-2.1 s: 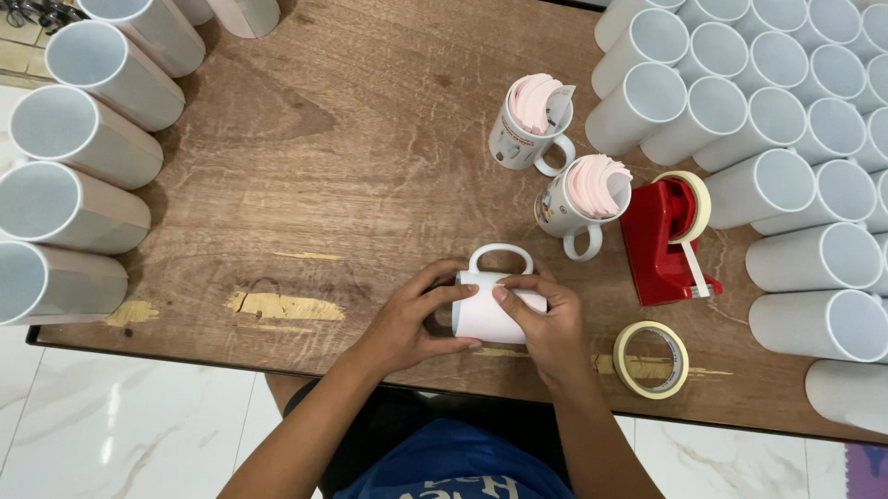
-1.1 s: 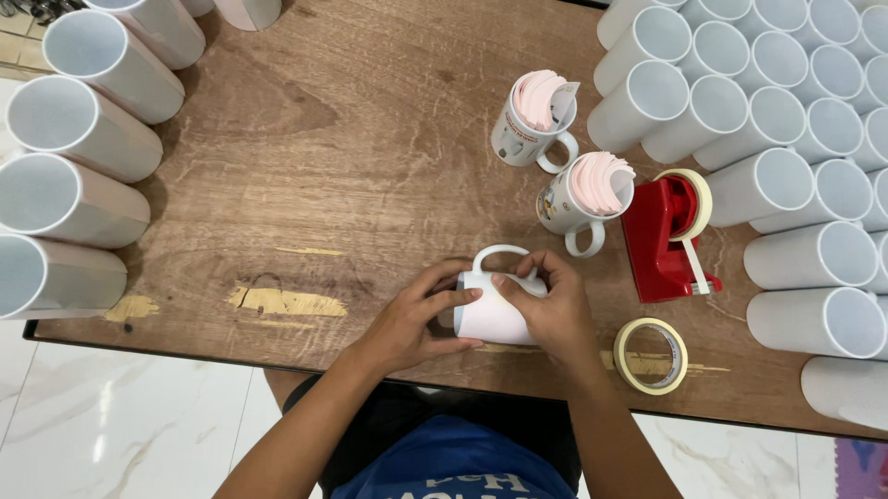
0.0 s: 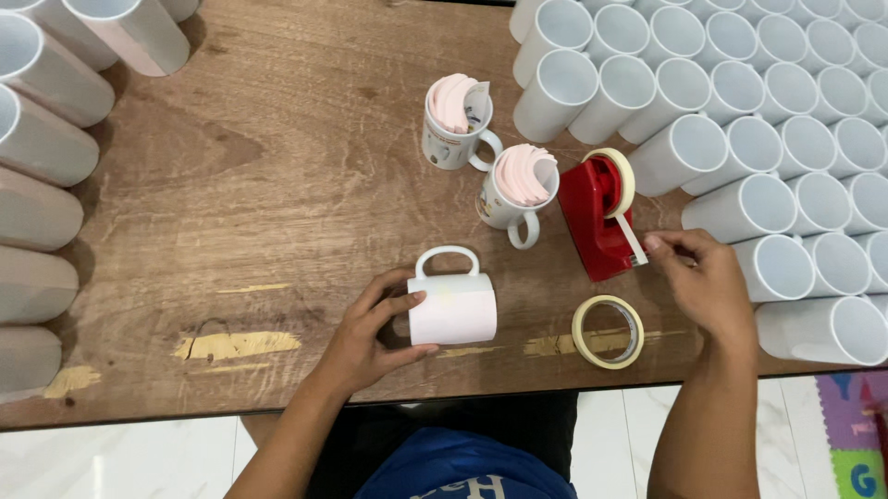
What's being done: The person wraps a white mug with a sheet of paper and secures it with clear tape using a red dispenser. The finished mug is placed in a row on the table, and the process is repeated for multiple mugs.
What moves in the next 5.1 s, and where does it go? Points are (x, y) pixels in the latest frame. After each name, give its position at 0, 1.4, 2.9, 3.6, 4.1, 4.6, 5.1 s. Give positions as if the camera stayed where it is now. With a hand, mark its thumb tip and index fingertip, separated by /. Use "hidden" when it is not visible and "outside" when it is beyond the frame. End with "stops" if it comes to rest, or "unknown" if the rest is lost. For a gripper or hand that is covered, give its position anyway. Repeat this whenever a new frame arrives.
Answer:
small piece of tape: hidden (647, 294) (455, 335) hidden hidden hidden hidden
left hand: (434, 349)/(424, 298) (435, 344)/(421, 291) (434, 341)/(415, 286) (430, 339)/(417, 282) (431, 340)/(420, 281) (428, 340)/(389, 273) (436, 362)/(408, 314)
right hand: (650, 241)/(644, 236) (644, 298)/(674, 299) (465, 333)/(504, 312) (455, 335)/(503, 304) (457, 334)/(513, 273) (458, 330)/(483, 281) (465, 336)/(484, 310)

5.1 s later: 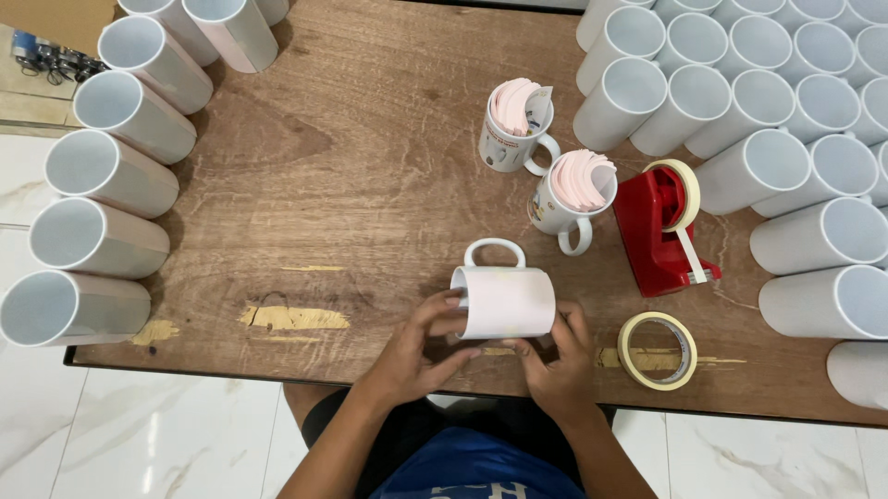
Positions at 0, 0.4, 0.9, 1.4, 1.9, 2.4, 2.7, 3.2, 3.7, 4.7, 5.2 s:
white ceramic mug: (502, 298) (505, 332) (479, 318) (480, 321) (481, 318) (482, 318) (474, 320) (479, 313) stops
pale pink paper sheet: hidden hidden hidden (535, 106) (560, 86) (493, 319) (470, 317) (481, 317) stops
left hand: (478, 355)/(456, 304) (479, 365)/(450, 332) (465, 346)/(428, 295) (466, 343)/(432, 295) (466, 341)/(433, 292) (449, 337)/(426, 291) (463, 339)/(440, 295) (470, 341)/(455, 297) (470, 350)/(453, 292) stops
right hand: (508, 335)/(530, 312) (524, 362)/(540, 312) (525, 278)/(536, 251) (531, 117)/(531, 107) (569, 79)/(601, 58) (471, 309)/(463, 267) (461, 317)/(456, 279) (507, 345)/(504, 301) stops

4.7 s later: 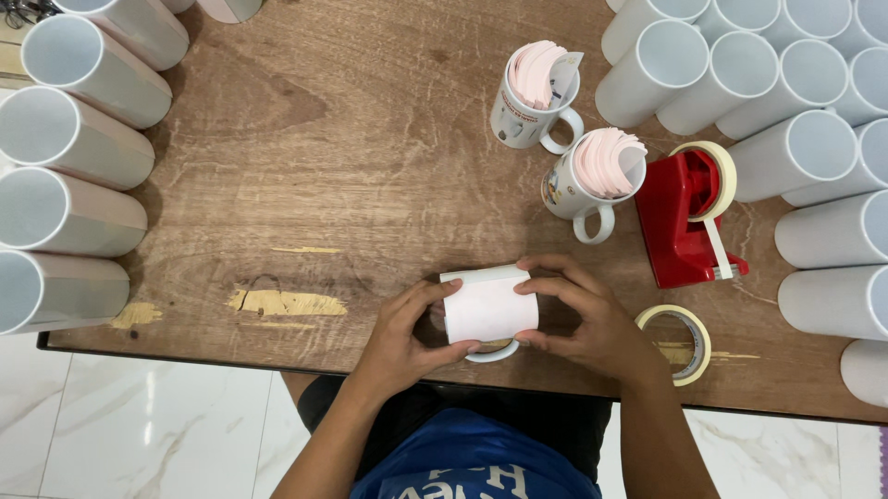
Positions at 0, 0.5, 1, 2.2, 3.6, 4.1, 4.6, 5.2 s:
small piece of tape: hidden hidden hidden hidden (556, 295) (482, 277) hidden hidden
right hand: (520, 336)/(519, 292) (520, 338)/(517, 290) (520, 339)/(519, 291) (741, 256)/(729, 260) (553, 299)/(552, 266) (492, 274)/(488, 271) (470, 280)/(482, 241) (474, 269)/(478, 240)

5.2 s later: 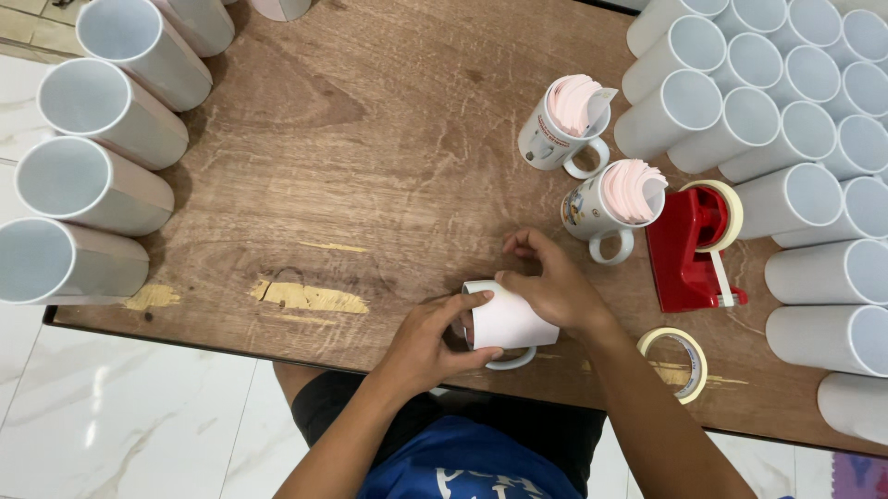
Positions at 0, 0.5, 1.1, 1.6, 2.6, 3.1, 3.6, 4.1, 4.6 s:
small piece of tape: hidden hidden hidden hidden (623, 365) (515, 350) (514, 349) hidden hidden
right hand: (498, 280)/(503, 253) (573, 341)/(583, 267) (734, 290)/(725, 284) (752, 297)/(742, 290) (623, 373)/(671, 390) (521, 357)/(560, 375) (518, 352)/(561, 363) (517, 354)/(554, 353) (517, 348)/(577, 308)

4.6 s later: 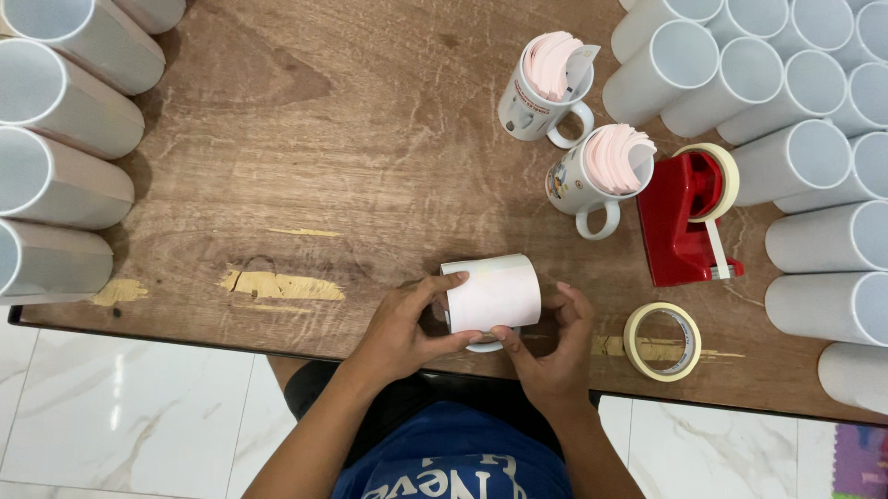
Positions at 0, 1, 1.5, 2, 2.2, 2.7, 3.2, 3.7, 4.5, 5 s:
white ceramic mug: (490, 294) (490, 292) (483, 297) (487, 313) (471, 291) (332, 175) (247, 44) outside outside outside
pale pink paper sheet: (493, 298) (495, 298) (504, 315) (478, 330) (466, 336) (316, 218) (237, 84) outside outside outside
left hand: (475, 341)/(462, 280) (474, 338)/(429, 245) (465, 338)/(474, 282) (464, 347)/(524, 368) (440, 320)/(466, 316) (288, 190)/(289, 179) (209, 65)/(203, 46) (214, 45)/(176, 18) (225, 74)/(208, 61) (407, 141)/(380, 156)
right hand: (499, 329)/(560, 285) (502, 334)/(554, 292) (513, 359)/(563, 289) (522, 352)/(500, 336) (489, 323)/(479, 309) (336, 217)/(326, 202) (251, 83)/(236, 63) (196, 9)/outside (156, 11)/outside (422, 169)/(416, 140)

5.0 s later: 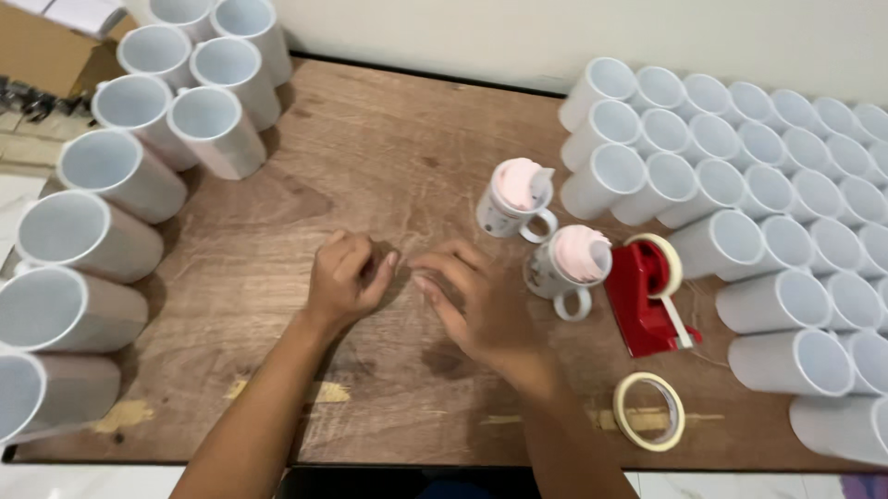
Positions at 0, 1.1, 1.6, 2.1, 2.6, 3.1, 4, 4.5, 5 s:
white ceramic mug: (791, 363) outside (649, 406) (550, 381) (530, 371) (533, 376) (518, 370) (511, 364) (535, 359)
pale pink paper sheet: hidden hidden hidden hidden hidden (603, 235) (514, 385) (507, 372) (511, 366)
left hand: (394, 255)/(373, 271) (735, 402)/(732, 380) (542, 423)/(537, 346) (491, 363)/(479, 357) (484, 383)/(474, 369) (497, 392)/(482, 379) (490, 398)/(468, 364) (489, 389)/(470, 364) (497, 400)/(486, 350)
right hand: (416, 283)/(407, 260) (815, 361)/(842, 390) (617, 361)/(570, 343) (520, 435)/(535, 343) (579, 356)/(582, 321) (606, 254)/(604, 229) (507, 363)/(490, 348) (521, 402)/(519, 358) (524, 392)/(518, 352)

